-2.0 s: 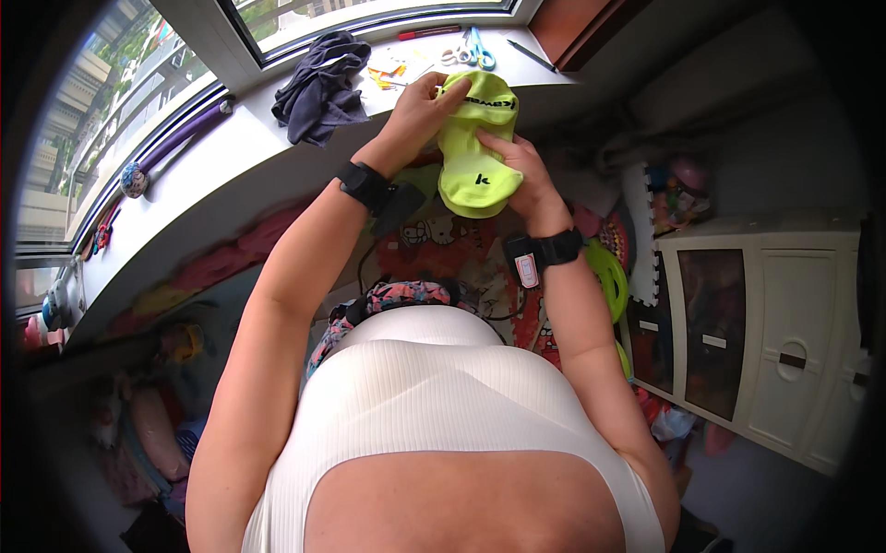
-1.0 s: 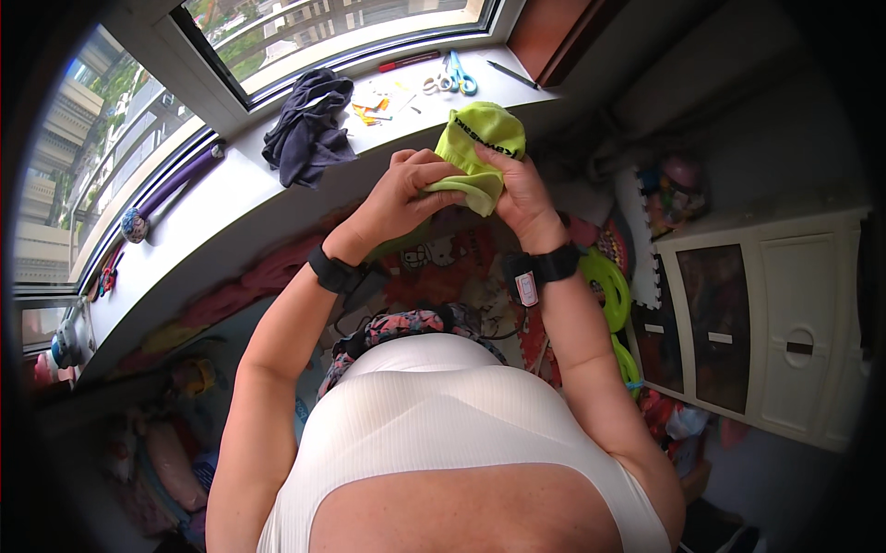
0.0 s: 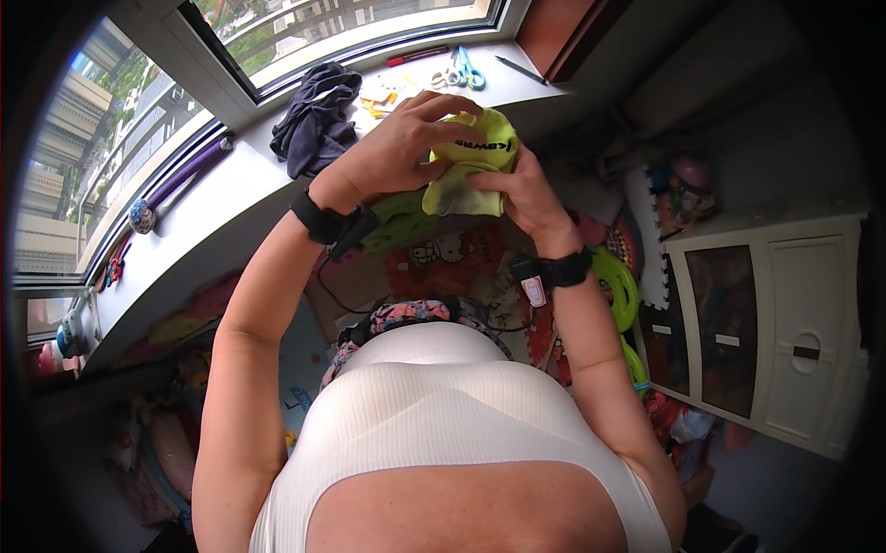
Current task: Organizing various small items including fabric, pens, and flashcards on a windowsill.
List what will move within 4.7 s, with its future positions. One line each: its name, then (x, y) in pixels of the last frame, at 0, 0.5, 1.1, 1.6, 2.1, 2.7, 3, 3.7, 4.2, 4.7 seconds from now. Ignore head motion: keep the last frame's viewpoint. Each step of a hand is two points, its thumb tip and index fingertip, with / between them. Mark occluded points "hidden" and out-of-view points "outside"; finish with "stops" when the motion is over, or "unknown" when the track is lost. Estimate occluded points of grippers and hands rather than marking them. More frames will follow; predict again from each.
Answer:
neon green socks: (471, 160) (454, 172) (458, 152) (475, 132) (456, 120) (455, 135) (466, 134) (471, 133) (466, 137) (481, 172)
left hand: (447, 159)/(475, 144) (446, 139)/(443, 112) (435, 169)/(441, 145) (452, 134)/(454, 123) (441, 123)/(443, 118) (435, 119)/(444, 127) (440, 129)/(453, 134) (458, 143)/(453, 128) (411, 122)/(402, 114) (478, 143)/(473, 124)
right hand: (472, 176)/(474, 131) (456, 181)/(457, 139) (476, 153)/(458, 145) (468, 155)/(470, 124) (466, 130)/(465, 111) (460, 137)/(459, 121) (475, 128)/(469, 120) (481, 128)/(467, 116) (502, 129)/(482, 125) (507, 136)/(500, 113)

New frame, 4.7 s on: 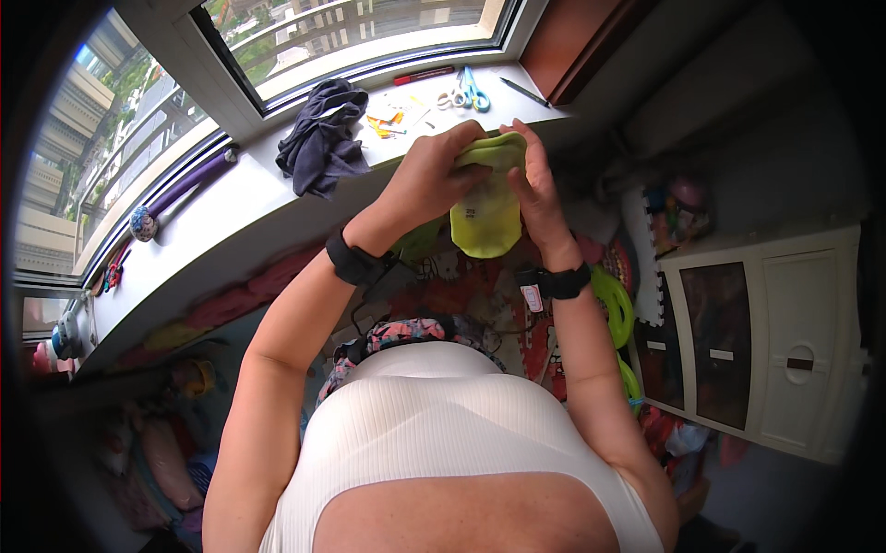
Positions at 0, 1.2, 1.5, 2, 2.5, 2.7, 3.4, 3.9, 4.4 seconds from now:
neon green socks: (487, 196) (448, 198) (451, 192) (461, 165) (453, 152) (451, 153) (456, 175) (447, 167) (444, 163)
left hand: (486, 169)/(482, 150) (446, 183)/(448, 167) (436, 183)/(448, 161) (481, 224)/(456, 142) (456, 166)/(435, 149) (452, 161)/(440, 141) (440, 163)/(459, 157) (432, 145)/(451, 135) (417, 142)/(424, 156)
right hand: (514, 162)/(506, 138) (461, 186)/(452, 181) (499, 164)/(458, 171) (496, 154)/(477, 148) (467, 162)/(471, 152) (465, 161)/(472, 156) (480, 156)/(470, 155) (465, 157)/(445, 164) (462, 146)/(453, 143)

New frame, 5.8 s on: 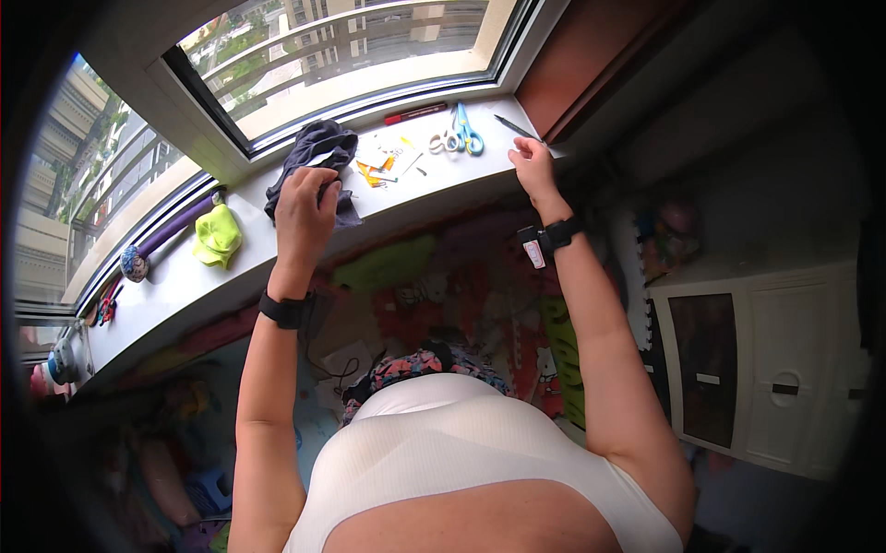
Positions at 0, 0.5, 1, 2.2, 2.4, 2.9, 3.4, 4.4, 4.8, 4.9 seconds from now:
dark purple-gray cloth: (318, 155) (318, 155) (318, 155) (318, 155) (318, 155) (318, 155) (318, 155) (301, 183) stops
black pen: (516, 129) (502, 117) (517, 145) (510, 152) (510, 146) (426, 140) (270, 191) (254, 208) (249, 214) (249, 214)
red pen: (415, 112) (415, 118) (521, 179) (503, 154) (499, 150) (421, 146) (262, 190) (254, 208) stops
blue and white scissors bunch: (460, 135) (460, 135) (460, 135) (460, 134) (477, 153) (394, 176) (250, 231) (235, 235) stops
yellow and white paper scraps: (374, 167) (374, 167) (374, 167) (374, 167) (374, 167) (374, 167) (374, 167) (374, 167) (390, 164) (398, 159)
left hand: (331, 185)/(327, 177) (391, 128)/(390, 124) (492, 167)/(499, 152) (461, 146)/(445, 134) (478, 151)/(467, 150) (380, 141)/(393, 153) (250, 217)/(246, 220) (277, 209)/(268, 198) (387, 172)/(373, 156) (393, 171)/(379, 152)
right hand: (506, 151)/(510, 142) (510, 129)/(510, 125) (513, 148)/(499, 169) (487, 145)/(478, 147) (486, 144)/(483, 152) (407, 146)/(401, 150) (269, 206)/(269, 204) (298, 199)/(297, 182) (416, 164)/(433, 150) (415, 157)/(430, 149)

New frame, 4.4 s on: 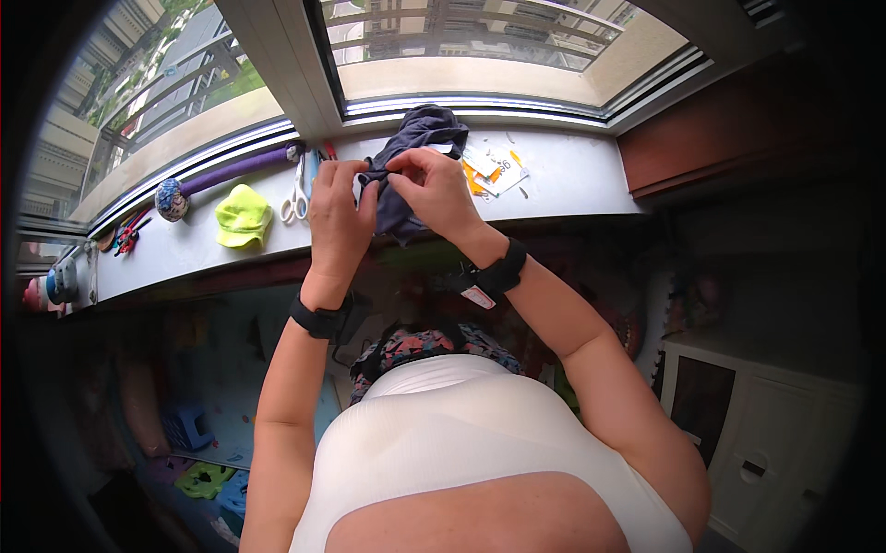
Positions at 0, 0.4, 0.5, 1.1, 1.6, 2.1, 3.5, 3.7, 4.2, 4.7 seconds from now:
dark purple-gray cloth: (411, 166) (419, 166) (419, 166) (419, 166) (419, 166) (429, 167) (423, 184) (500, 172) (482, 174) (517, 171)
white "get up" flashcard: (501, 170) (507, 168) (512, 170) (576, 152) (587, 178) (576, 174) (605, 181) (615, 165) (619, 163) (617, 175)
yellow and white paper scraps: (479, 173) (493, 170) (500, 167) (484, 165) (570, 177) stops
left hand: (375, 185)/(368, 170) (489, 176)/(480, 154) (495, 176)/(487, 152) (484, 152)/(490, 139) (462, 138)/(459, 137) (422, 159)/(427, 127) (417, 168)/(407, 141) (503, 160)/(507, 142) (490, 159)/(494, 140) (516, 161)/(517, 138)
right hand: (399, 180)/(402, 160) (515, 174)/(535, 166) (517, 167)/(532, 164) (598, 153)/(595, 155) (599, 183)/(605, 175) (590, 180)/(592, 170) (614, 186)/(616, 173) (624, 171)/(625, 156) (624, 170)/(623, 155) (625, 181)/(624, 163)

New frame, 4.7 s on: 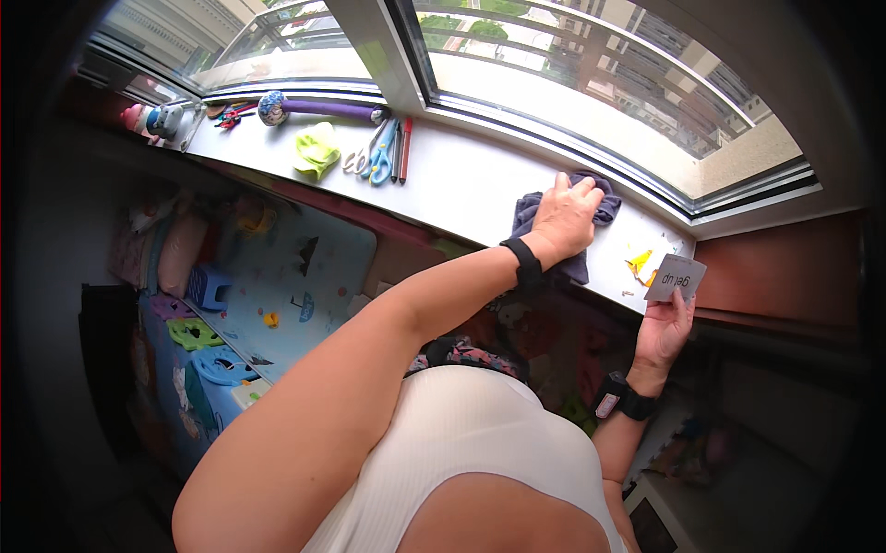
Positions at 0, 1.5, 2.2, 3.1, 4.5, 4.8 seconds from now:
dark purple-gray cloth: (566, 221) (589, 214) (635, 234) (623, 221) (626, 209) (622, 208)
white "get up" flashcard: (676, 279) (676, 278) (674, 313) (663, 319) (665, 328) (661, 337)
left hand: (579, 214)/(591, 192) (586, 196)/(619, 176) (643, 218)/(670, 213) (658, 231)/(654, 225) (656, 224)/(682, 216) (656, 219)/(682, 212)
right hand: (678, 289)/(689, 270) (681, 290)/(691, 276) (678, 322)/(689, 313) (668, 330)/(680, 322) (669, 344)/(682, 338) (664, 350)/(676, 346)

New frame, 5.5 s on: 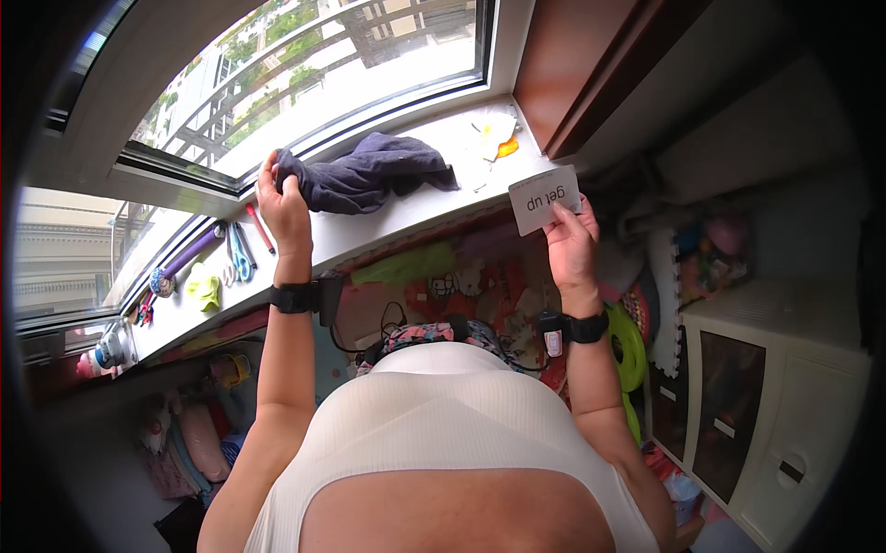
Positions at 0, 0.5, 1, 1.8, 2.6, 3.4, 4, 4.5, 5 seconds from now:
dark purple-gray cloth: (363, 176) (430, 167) (454, 143) (442, 166) (424, 161) (462, 156) (442, 149) (384, 155) (384, 155)
white "get up" flashcard: (544, 199) (521, 191) (524, 169) (540, 185) (541, 189) (542, 192) (537, 184) (541, 226) (540, 193)
yellow and white paper scraps: (500, 137) (500, 137) (500, 137) (500, 137) (500, 137) (511, 166) (509, 163) (513, 166) (528, 174)
left hand: (298, 173)/(286, 154) (439, 174)/(414, 131) (449, 151)/(450, 115) (452, 155)/(447, 125) (457, 142)/(466, 122) (495, 135)/(514, 118) (458, 123)/(475, 109) (490, 153)/(498, 138) (534, 188)/(546, 171)
right hand: (559, 205)/(564, 190) (535, 195)/(536, 176) (526, 177)/(521, 155) (547, 192)/(549, 174) (543, 197)/(538, 186) (550, 194)/(544, 186) (545, 191)/(540, 177) (552, 217)/(544, 203) (556, 194)/(530, 173)

